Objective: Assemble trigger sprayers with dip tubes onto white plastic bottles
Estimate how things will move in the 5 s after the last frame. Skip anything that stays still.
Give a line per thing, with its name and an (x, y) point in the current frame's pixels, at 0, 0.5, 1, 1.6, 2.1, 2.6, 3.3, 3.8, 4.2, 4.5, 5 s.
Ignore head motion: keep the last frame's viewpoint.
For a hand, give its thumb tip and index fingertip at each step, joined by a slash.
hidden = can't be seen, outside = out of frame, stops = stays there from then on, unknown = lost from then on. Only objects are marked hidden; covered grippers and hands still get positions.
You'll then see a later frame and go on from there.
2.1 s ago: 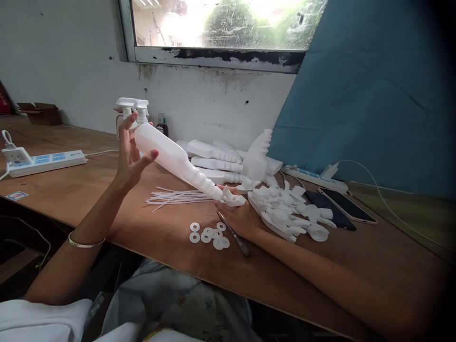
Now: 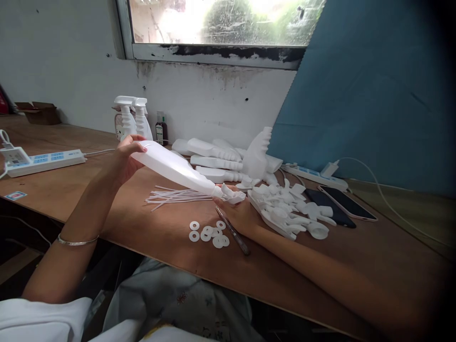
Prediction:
white plastic spray bottle: (175, 168) (172, 172) (174, 175) (175, 167) (174, 167) (175, 165) (168, 170) (159, 164) (118, 150) (114, 148) (115, 156)
left hand: (147, 150)/(147, 141) (141, 173)/(150, 139) (150, 179)/(149, 153) (148, 154)/(143, 151) (141, 154)/(135, 154) (144, 153)/(148, 154) (186, 178)/(205, 163) (170, 168)/(183, 139) (147, 141)/(121, 119) (139, 142)/(114, 110) (130, 146)/(120, 128)
right hand: (216, 199)/(218, 187) (216, 201)/(215, 188) (216, 198)/(216, 187) (218, 193)/(214, 200) (218, 191)/(211, 195) (220, 187)/(213, 196) (220, 190)/(209, 202) (227, 185)/(208, 204) (223, 187)/(209, 206) (221, 187)/(209, 207) (218, 190)/(208, 205)

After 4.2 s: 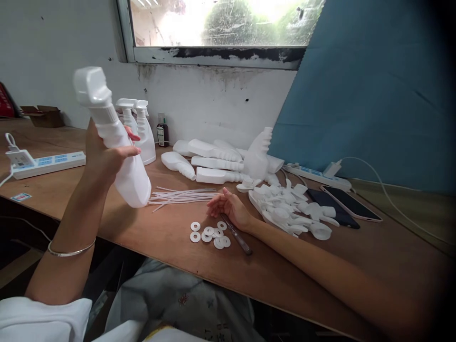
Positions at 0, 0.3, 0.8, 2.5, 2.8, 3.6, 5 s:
white plastic spray bottle: (120, 152) (115, 151) (117, 157) (150, 140) (151, 140) stops
left hand: (147, 142)/(123, 122) (140, 144)/(116, 113) (132, 148)/(122, 131) (157, 162)/(145, 163) (156, 161)/(144, 161) (163, 168)/(150, 166) (196, 226)/(196, 223)
right hand: (224, 187)/(210, 206) (222, 188)/(210, 207) (219, 191)/(209, 206) (219, 192)/(207, 202) (219, 191)/(208, 203) (220, 191)/(212, 201) (227, 197)/(228, 189)

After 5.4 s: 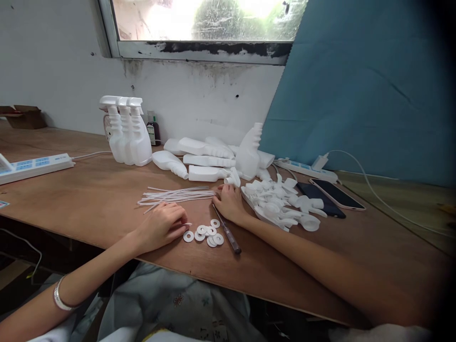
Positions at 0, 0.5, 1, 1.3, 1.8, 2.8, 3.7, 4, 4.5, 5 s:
white trigger sprayer head: (232, 178) (233, 177) (226, 179) (223, 180) (219, 182) (212, 187) (196, 217) (195, 218) (197, 215) (194, 214)
white ring gasket: (187, 224) (187, 222) (187, 220) (187, 221) (187, 220) (186, 217) (187, 211) stops
left hand: (188, 225)/(183, 226) (188, 221)/(184, 224) (186, 221)/(184, 224) (186, 220)/(184, 223) (186, 221)/(184, 223) (186, 217)/(185, 221) (184, 213)/(186, 209) (185, 215)/(189, 213) (186, 215)/(196, 211) (182, 212)/(184, 213)
right hand: (217, 196)/(220, 190) (217, 197)/(220, 188) (218, 194)/(221, 180) (218, 195)/(219, 179) (219, 194)/(218, 181) (211, 192)/(216, 189) (197, 225)/(195, 214) (197, 222)/(194, 216) (197, 222)/(195, 214) (197, 221)/(194, 212)

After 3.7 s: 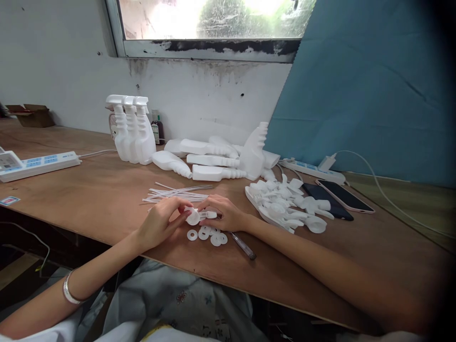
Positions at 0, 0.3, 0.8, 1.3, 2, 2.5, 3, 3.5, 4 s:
left hand: (189, 212)/(191, 208) (190, 214)/(193, 212) (190, 214)/(200, 210) (187, 211)/(188, 211) (189, 219)/(194, 212) (190, 218)/(193, 211) (189, 218)/(190, 207) (193, 222)/(194, 213) (194, 223)/(195, 216)

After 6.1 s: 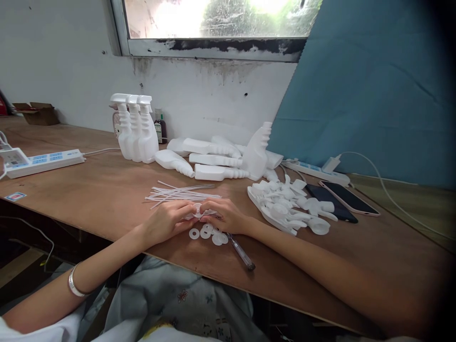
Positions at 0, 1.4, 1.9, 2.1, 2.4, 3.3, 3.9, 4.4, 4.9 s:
white trigger sprayer head: (200, 212) (204, 208) (193, 217) (193, 217) (193, 217) (197, 214) stops
thin white dip tube: hidden hidden hidden (186, 196) (190, 189) (242, 163) (227, 161) (229, 164) (234, 173)
left hand: (195, 219)/(198, 216) (202, 207)/(196, 207) (192, 224)/(194, 212) (192, 224)/(192, 216) (193, 225)/(193, 217) (198, 220)/(193, 221) (198, 222)/(193, 219) (197, 225)/(192, 221) (195, 226)/(193, 221)
right hand: (202, 219)/(201, 216) (221, 193)/(216, 189) (212, 199)/(211, 200) (213, 196)/(213, 198) (215, 190)/(216, 194) (213, 191)/(215, 196) (200, 198)/(204, 204) (204, 194)/(207, 200) (205, 195)/(202, 204)

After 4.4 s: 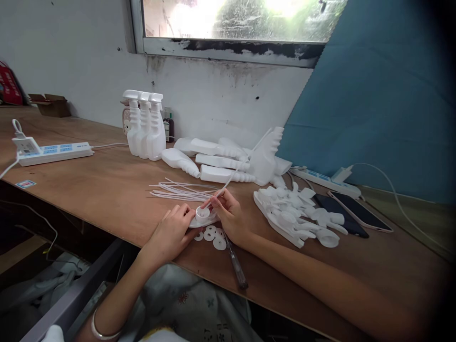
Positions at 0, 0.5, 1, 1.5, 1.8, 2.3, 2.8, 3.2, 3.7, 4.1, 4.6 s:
thin white dip tube: (240, 167) (244, 177) (250, 174) (264, 175) (281, 185) (219, 163) (220, 156) (225, 151) (233, 159) (230, 157) (212, 157)
right hand: (212, 196)/(214, 202) (213, 197)/(209, 206) (211, 199)/(207, 206) (210, 202)/(207, 207) (212, 202)/(210, 206) (206, 208)/(201, 210) (203, 208)/(209, 211) (204, 208)/(206, 206) (207, 209)/(208, 215) (206, 206)/(211, 215) (205, 205)/(208, 214)

